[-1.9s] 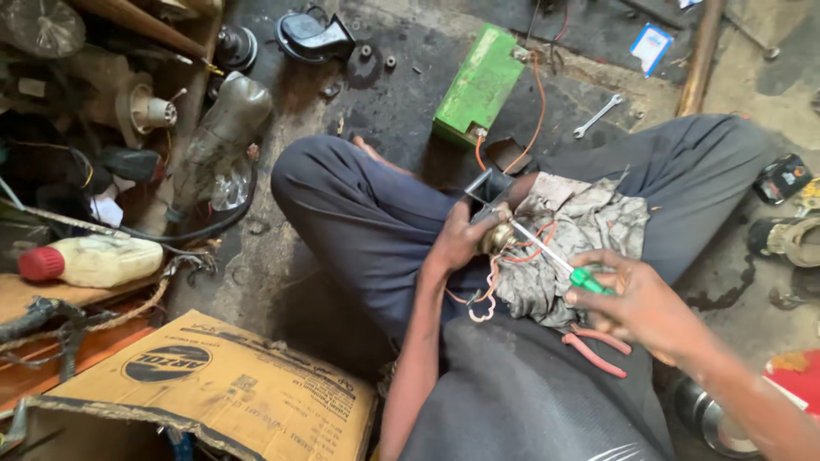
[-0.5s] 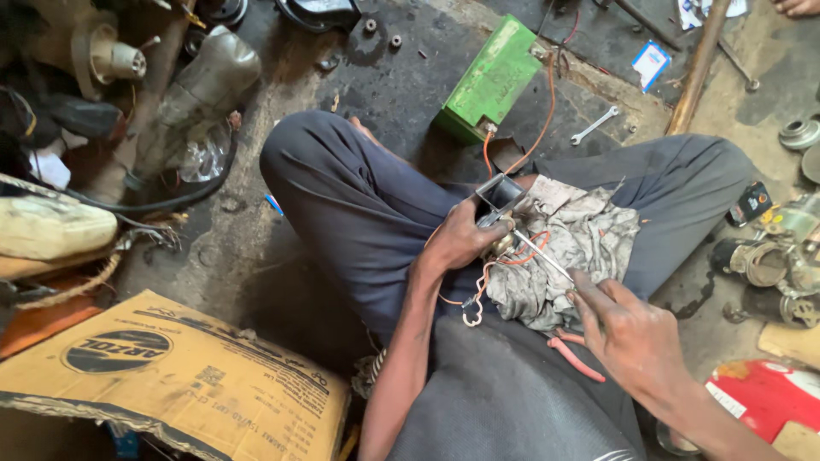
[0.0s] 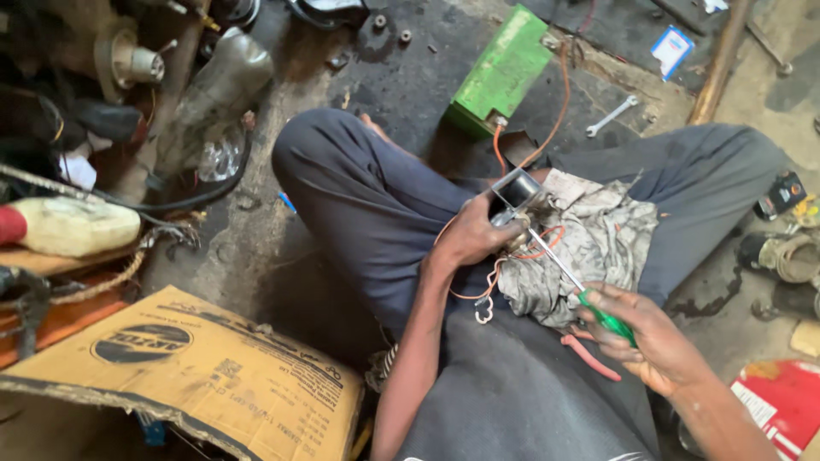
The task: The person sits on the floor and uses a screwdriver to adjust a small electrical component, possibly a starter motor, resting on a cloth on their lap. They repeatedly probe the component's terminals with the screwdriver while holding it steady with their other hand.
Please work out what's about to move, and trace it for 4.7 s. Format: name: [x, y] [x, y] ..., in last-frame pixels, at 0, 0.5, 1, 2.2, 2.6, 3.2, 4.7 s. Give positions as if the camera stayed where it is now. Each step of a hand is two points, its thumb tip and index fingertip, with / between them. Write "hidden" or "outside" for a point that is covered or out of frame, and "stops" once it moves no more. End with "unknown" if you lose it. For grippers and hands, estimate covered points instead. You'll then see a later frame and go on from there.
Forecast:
black and brass vehicle horn: [518, 207] [518, 207] [521, 207] [523, 206] [521, 206] [523, 208] [450, 193]
green-handled screwdriver: [579, 287] [580, 278] [580, 287] [580, 280] [573, 287] [577, 284] [755, 237]
orange battery test wire: [548, 241] [548, 241] [548, 241] [548, 241] [548, 241] [548, 241] [605, 226]
left hand: [522, 225]/[517, 187] [525, 222]/[522, 184] [525, 227]/[525, 190] [529, 224]/[525, 189] [529, 225]/[528, 180] [530, 227]/[528, 186] [419, 163]/[481, 161]
right hand: [596, 300]/[577, 293] [597, 306]/[603, 283] [597, 306]/[579, 293] [597, 311]/[599, 284] [599, 302]/[570, 293] [587, 315]/[596, 291] [703, 242]/[707, 231]

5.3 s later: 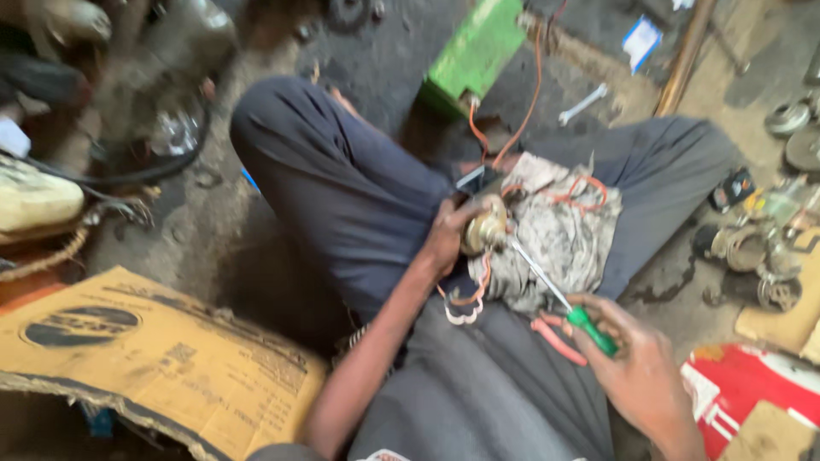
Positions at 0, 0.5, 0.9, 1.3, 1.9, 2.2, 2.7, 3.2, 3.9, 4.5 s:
black and brass vehicle horn: [483, 220] [493, 218] [495, 217] [505, 218] [495, 231] [494, 229] [499, 230] [467, 215] [452, 187] [454, 188]
green-handled screwdriver: [564, 301] [567, 271] [567, 269] [577, 263] [577, 276] [578, 287] [519, 325] [593, 177] [581, 213] [551, 210]
orange battery test wire: [577, 195] [577, 195] [577, 195] [577, 195] [577, 195] [577, 195] [577, 195] [553, 193] [531, 177] [524, 166]
left hand: [485, 201]/[499, 193] [497, 206]/[508, 186] [500, 201]/[516, 197] [509, 203]/[494, 213] [507, 231]/[492, 222] [506, 235]/[494, 216] [508, 255]/[509, 197] [468, 212]/[466, 195] [428, 170]/[476, 158] [434, 172]/[483, 162]
right hand: [579, 332]/[578, 302] [579, 296]/[579, 267] [579, 295]/[579, 266] [589, 293]/[585, 258] [597, 308]/[579, 270] [595, 317]/[582, 281] [534, 337]/[513, 326] [575, 205]/[601, 173] [557, 238]/[571, 220] [538, 223]/[551, 210]

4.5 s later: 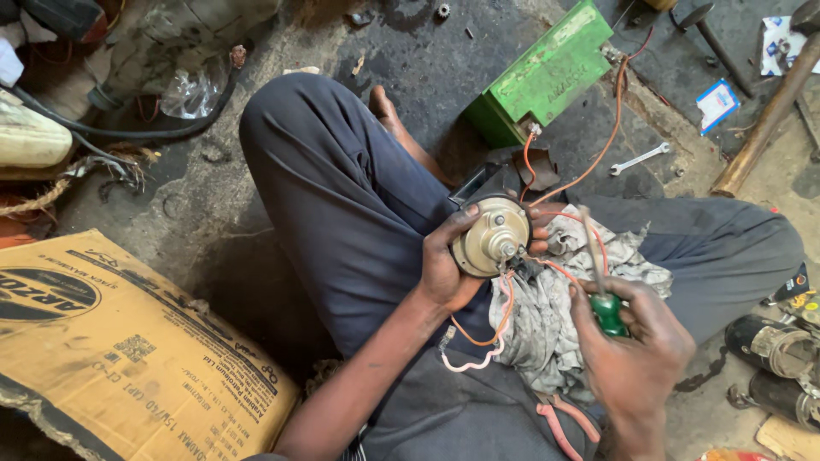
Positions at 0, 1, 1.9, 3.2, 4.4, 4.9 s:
black and brass vehicle horn: [491, 230] [492, 230] [491, 231] [548, 284] stops
green-handled screwdriver: [600, 279] [590, 277] [587, 278] [681, 322] [703, 342] [684, 362]
orange battery test wire: [586, 225] [583, 225] [580, 225] [621, 312] [621, 319] [628, 309]
left hand: [472, 208]/[529, 208] [477, 210]/[529, 211] [480, 210]/[529, 211] [557, 312]/[570, 260] [554, 313]/[558, 277] [553, 314]/[565, 270]
right hand: [581, 290]/[599, 279] [576, 290]/[594, 279] [573, 291]/[590, 280] [669, 335]/[653, 322] [656, 364]/[651, 350] [659, 388]/[651, 373]

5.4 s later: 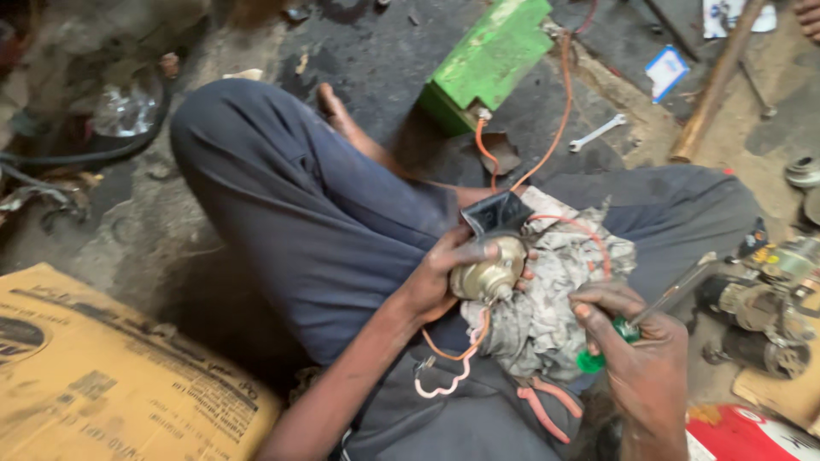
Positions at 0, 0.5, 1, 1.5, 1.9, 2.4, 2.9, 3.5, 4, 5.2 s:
black and brass vehicle horn: [489, 259] [475, 244] [477, 244] [479, 246] [478, 246] [483, 243] [492, 241] [492, 244] stops
green-handled screwdriver: [641, 316] [555, 288] [536, 286] [531, 283] [530, 281] [651, 289] [590, 308] [587, 310] [591, 299] [577, 310]
orange battery test wire: [592, 234] [565, 237] [559, 237] [557, 237] [555, 237] [568, 238] stops
left hand: [492, 250]/[521, 233] [474, 223]/[508, 217] [479, 228]/[501, 214] [482, 234]/[500, 216] [481, 234]/[501, 216] [488, 233]/[508, 215] [500, 236]/[512, 206] [504, 238]/[513, 210] [501, 228]/[507, 235] [506, 241]/[501, 236]
right hand: [581, 315]/[576, 304] [530, 290]/[531, 274] [518, 292]/[519, 276] [517, 290]/[519, 274] [514, 289]/[518, 275] [648, 309]/[629, 291] [609, 346]/[606, 308] [605, 343]/[601, 305] [628, 348]/[594, 304] [602, 348]/[587, 314]

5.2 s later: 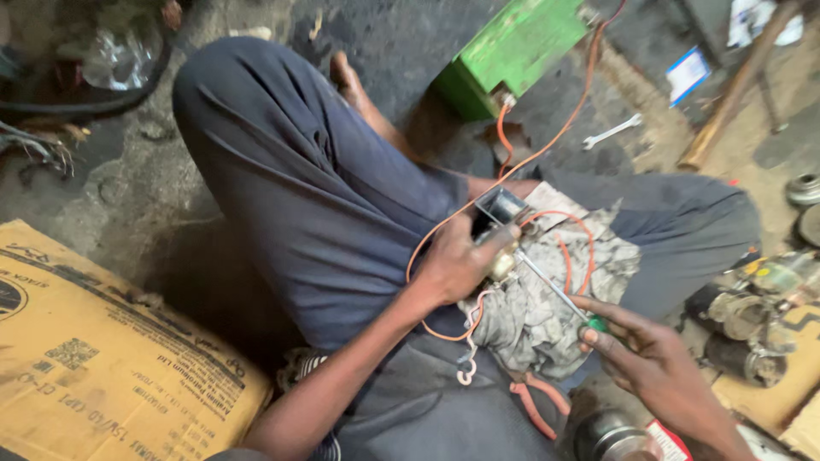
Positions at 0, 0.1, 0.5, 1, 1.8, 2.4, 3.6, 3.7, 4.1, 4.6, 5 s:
black and brass vehicle horn: [500, 238] [495, 237] [480, 224] [481, 225] [482, 228] [483, 228] [486, 228] [485, 227] [487, 228] [486, 230] [493, 227]
green-handled screwdriver: [571, 307] [588, 307] [581, 264] [561, 272] [548, 269] [550, 270] [625, 309] [592, 291] [580, 290] [579, 289] [586, 277]
orange battery test wire: [584, 230] [584, 230] [563, 217] [565, 217] [558, 213] [560, 213] [575, 220] stops
left hand: [513, 232]/[506, 227] [508, 216]/[510, 210] [478, 192]/[501, 211] [472, 185]/[505, 210] [477, 189]/[507, 211] [477, 191]/[508, 208] [489, 192]/[510, 216] [489, 193]/[510, 217] [488, 194]/[508, 215] [491, 197]/[510, 217] [500, 208]/[509, 204]
right hand: [593, 346]/[581, 312] [610, 335]/[598, 308] [569, 255]/[584, 240] [540, 279]/[545, 265] [527, 279]/[533, 265] [528, 279]/[535, 269] [622, 348]/[625, 297] [604, 330]/[605, 284] [591, 325]/[588, 281] [591, 320]/[591, 281] [609, 323]/[598, 282]

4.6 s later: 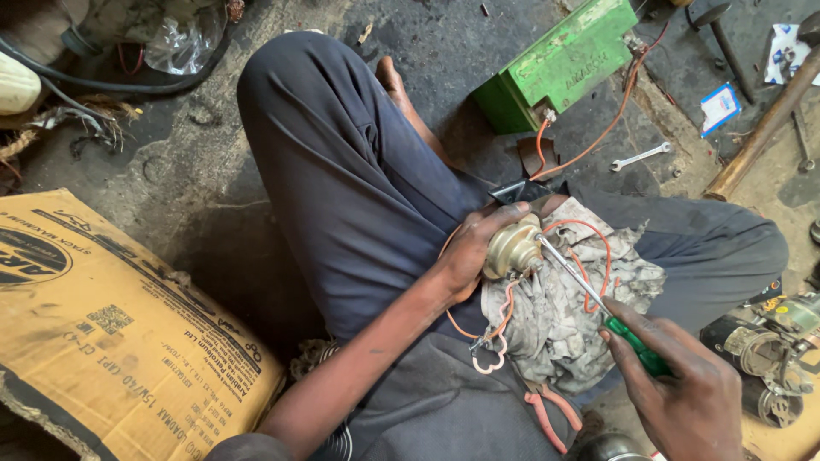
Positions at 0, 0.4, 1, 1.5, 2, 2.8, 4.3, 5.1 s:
green-handled screwdriver: [602, 307] [610, 297] [598, 317] [586, 330] [603, 257] [573, 275] [583, 281] [603, 307]
left hand: [522, 208]/[537, 231] [529, 221]/[537, 218] [533, 240]/[534, 232] [538, 242]/[535, 231] [504, 204]/[523, 226] [503, 199]/[530, 224] [507, 201]/[530, 223] [518, 205]/[535, 226]
right hand: [612, 340]/[615, 301] [630, 345]/[622, 302] [613, 338]/[606, 304] [601, 356]/[583, 336] [588, 282]/[598, 267] [556, 289]/[574, 282] [559, 298]/[577, 282] [613, 340]/[617, 302]

